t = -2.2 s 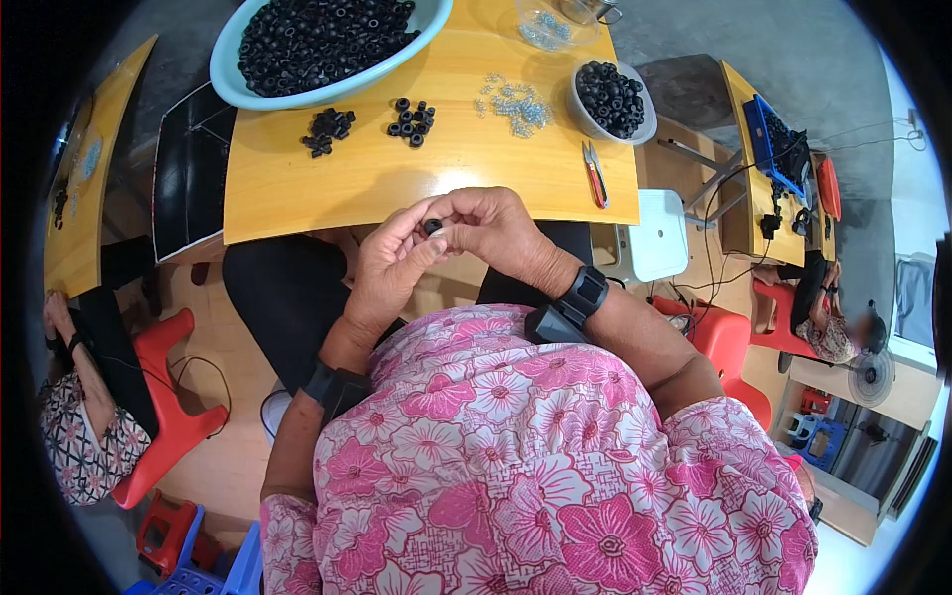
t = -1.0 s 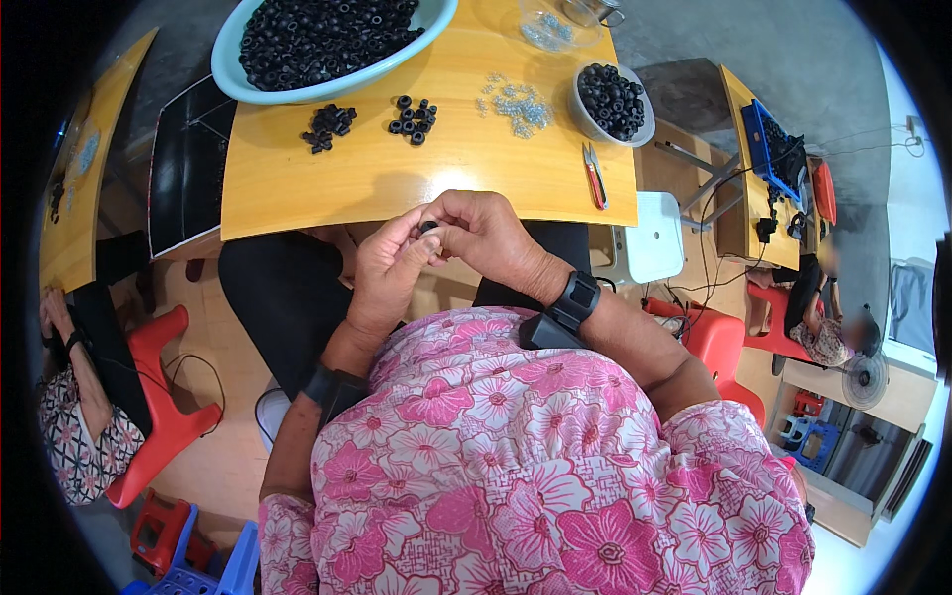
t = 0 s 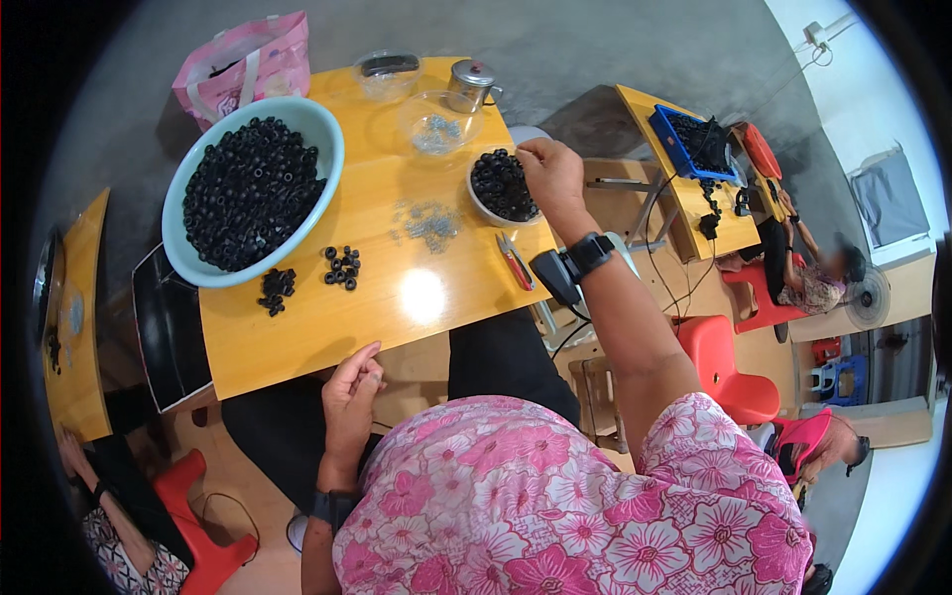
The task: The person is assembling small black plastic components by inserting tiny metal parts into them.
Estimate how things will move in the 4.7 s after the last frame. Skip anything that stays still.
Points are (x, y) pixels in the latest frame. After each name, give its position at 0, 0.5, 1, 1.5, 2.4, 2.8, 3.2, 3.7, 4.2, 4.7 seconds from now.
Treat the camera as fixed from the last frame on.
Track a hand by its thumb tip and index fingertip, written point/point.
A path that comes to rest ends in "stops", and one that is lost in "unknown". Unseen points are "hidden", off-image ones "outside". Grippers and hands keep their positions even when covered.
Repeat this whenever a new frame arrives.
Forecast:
black plastic ring housing: (351, 284) (351, 284) (350, 283) (350, 290) (356, 355) (353, 359) (353, 352) (353, 353) (356, 357) (360, 361)
left hand: (376, 374)/(379, 347) (380, 363)/(383, 337) (377, 365)/(380, 340) (378, 364)/(378, 337) (356, 357)/(367, 345) (354, 362)/(362, 351) (355, 357)/(363, 351) (355, 359)/(362, 351) (357, 362)/(364, 354) (361, 365)/(367, 356)
right hand: (516, 153)/(523, 149) (390, 265)/(387, 253) (365, 288)/(361, 271) (363, 295)/(358, 279) (369, 356)/(354, 347) (385, 319)/(376, 306) (414, 252)/(409, 235) (415, 263)/(413, 257) (414, 270)/(417, 258) (419, 267)/(421, 268)

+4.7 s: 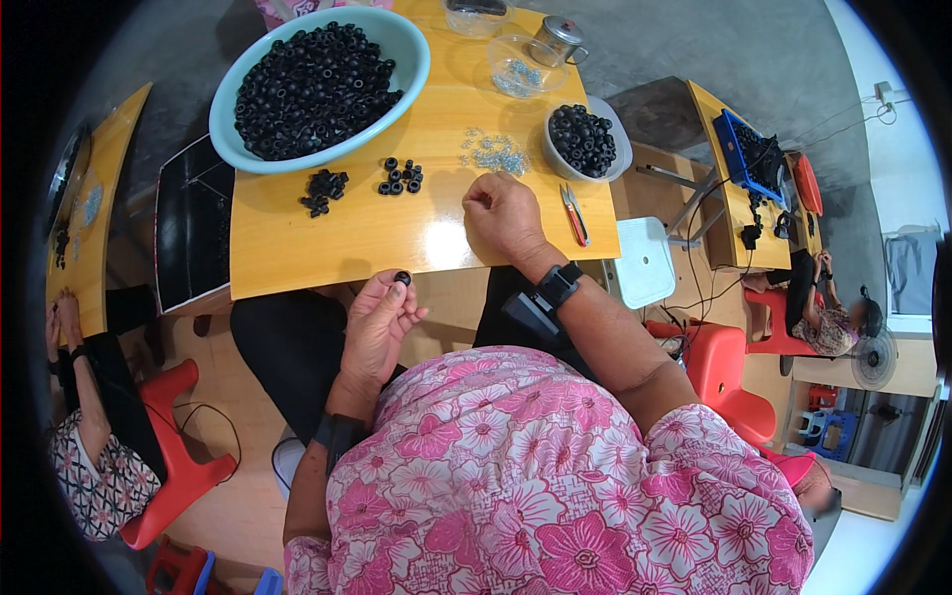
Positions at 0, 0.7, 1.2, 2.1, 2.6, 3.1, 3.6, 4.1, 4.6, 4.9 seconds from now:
tiny metal spring: hidden hidden (426, 237) (416, 261) (409, 279) (407, 268) (408, 268) (409, 268) (404, 272) (400, 275)
small black plastic insert: hidden hidden hidden hidden hidden (417, 174) (418, 178) (420, 181) (418, 210) (417, 233)
right hand: (474, 201)/(476, 202) (472, 212)/(467, 194) (437, 256)/(425, 233) (433, 279)/(415, 258) (421, 283)/(413, 277) (439, 194)/(432, 177) (428, 187)/(429, 180) (427, 186)/(425, 175) (435, 287)/(442, 274) (435, 293)/(441, 283)

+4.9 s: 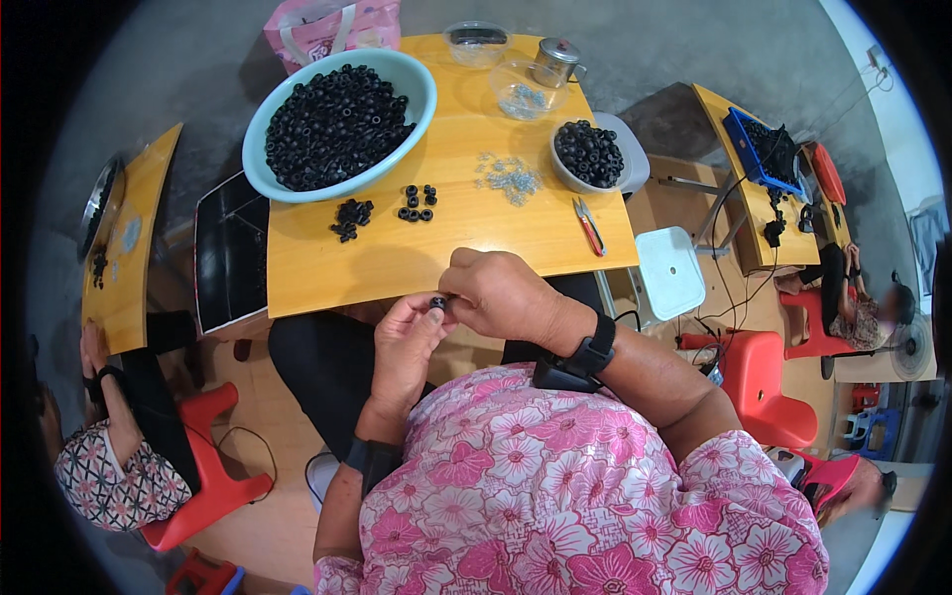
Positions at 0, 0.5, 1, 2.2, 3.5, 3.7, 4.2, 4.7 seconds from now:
black plastic ring housing: (437, 303) (417, 299) (424, 287) (426, 298) (423, 296) (426, 298) (440, 299) (440, 300)
small black plastic insert: (437, 252) (436, 290) (443, 282) (441, 298) stops
left hand: (435, 310)/(441, 297) (412, 306)/(421, 295) (420, 297)/(427, 284) (424, 306)/(433, 292) (423, 303)/(425, 290) (426, 305)/(429, 292) (440, 306)/(442, 295) (441, 308)/(443, 297)
right hand: (457, 307)/(461, 297) (442, 296)/(435, 289) (453, 285)/(443, 274) (448, 306)/(445, 297) (443, 304)/(442, 296) (445, 297)/(444, 296) stops

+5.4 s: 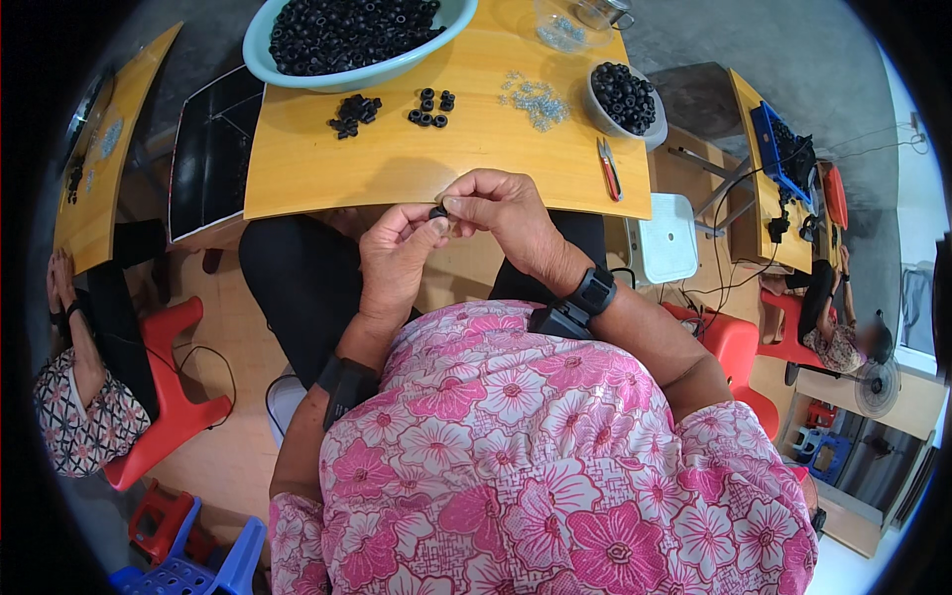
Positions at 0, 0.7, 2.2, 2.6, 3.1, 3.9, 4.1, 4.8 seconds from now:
right hand: (451, 203)/(445, 205) (454, 206)/(449, 202) (447, 199)/(440, 201) (452, 203)/(443, 206) (454, 209)/(440, 212) (453, 211)/(440, 211) (454, 213)/(437, 220) (452, 212)/(444, 232)

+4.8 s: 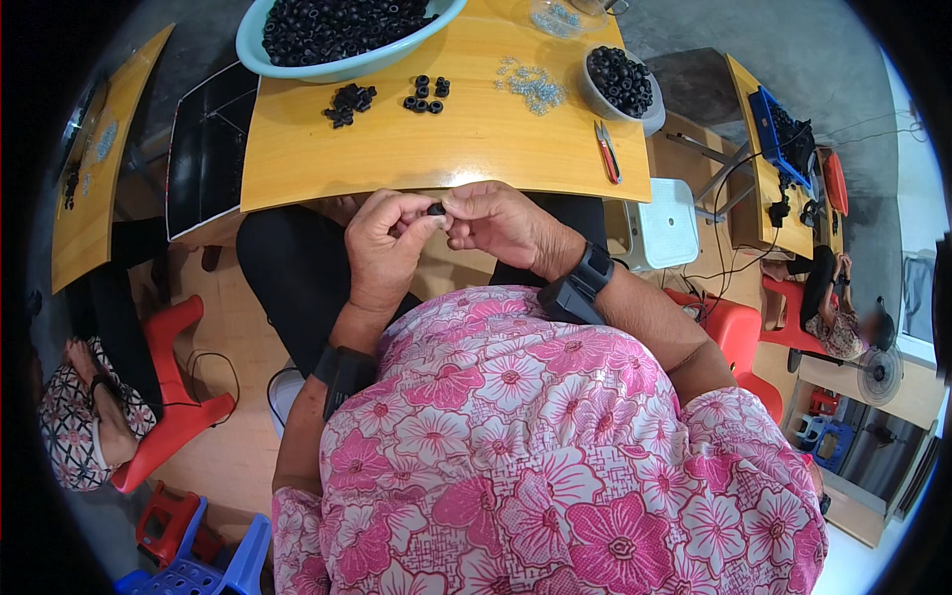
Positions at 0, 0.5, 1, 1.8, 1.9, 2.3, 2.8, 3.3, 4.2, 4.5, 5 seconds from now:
black plastic ring housing: (436, 210) (454, 212) (457, 210) (444, 186) (447, 184) (453, 174) (455, 190) (453, 194) stops
left hand: (433, 220)/(430, 207) (450, 220)/(445, 208) (454, 222)/(450, 209) (458, 206)/(447, 162) (462, 203)/(450, 160) (464, 197)/(454, 156) (448, 201)/(448, 185) (449, 203)/(448, 187) (460, 205)/(456, 170) stops
right hand: (449, 197)/(442, 217) (472, 202)/(464, 222) (472, 200)/(463, 220) (454, 196)/(445, 183) (458, 197)/(450, 181) (459, 184)/(445, 176) (471, 181)/(454, 198) (468, 183)/(451, 200) (458, 203)/(448, 193) stops

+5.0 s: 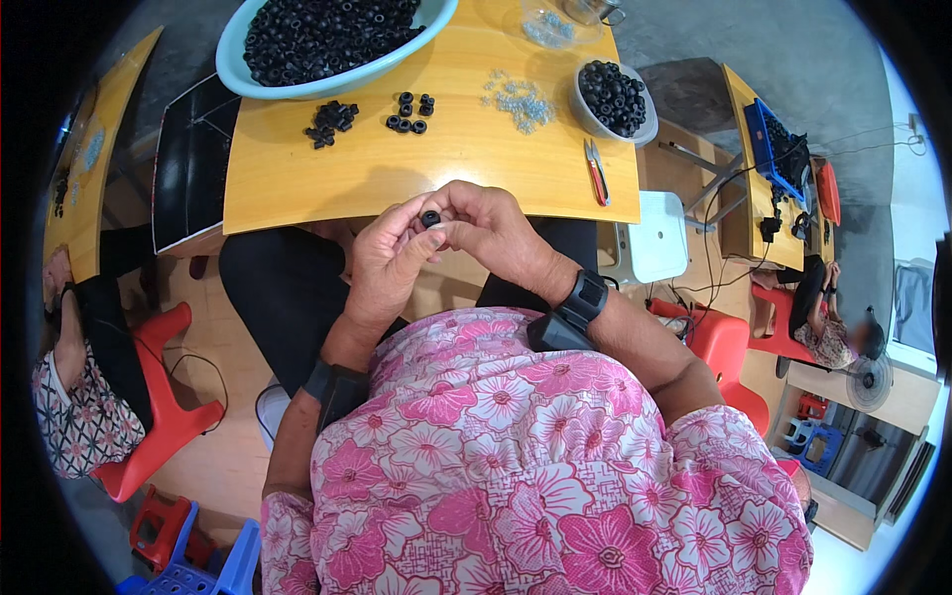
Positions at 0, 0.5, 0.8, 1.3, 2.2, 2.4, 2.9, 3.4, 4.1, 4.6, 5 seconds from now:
left hand: (441, 232)/(438, 196) (446, 233)/(441, 193) (429, 230)/(431, 204) (425, 227)/(429, 213) (429, 234)/(437, 221) (433, 237)/(439, 211) (441, 240)/(437, 197) (439, 237)/(439, 197) (414, 218)/(421, 197) stops
right hand: (437, 232)/(432, 220) (441, 226)/(432, 218) (444, 209)/(431, 224) (449, 207)/(430, 227) (449, 217)/(433, 237) (442, 219)/(431, 232) (437, 233)/(429, 222) (435, 238)/(431, 226) stops

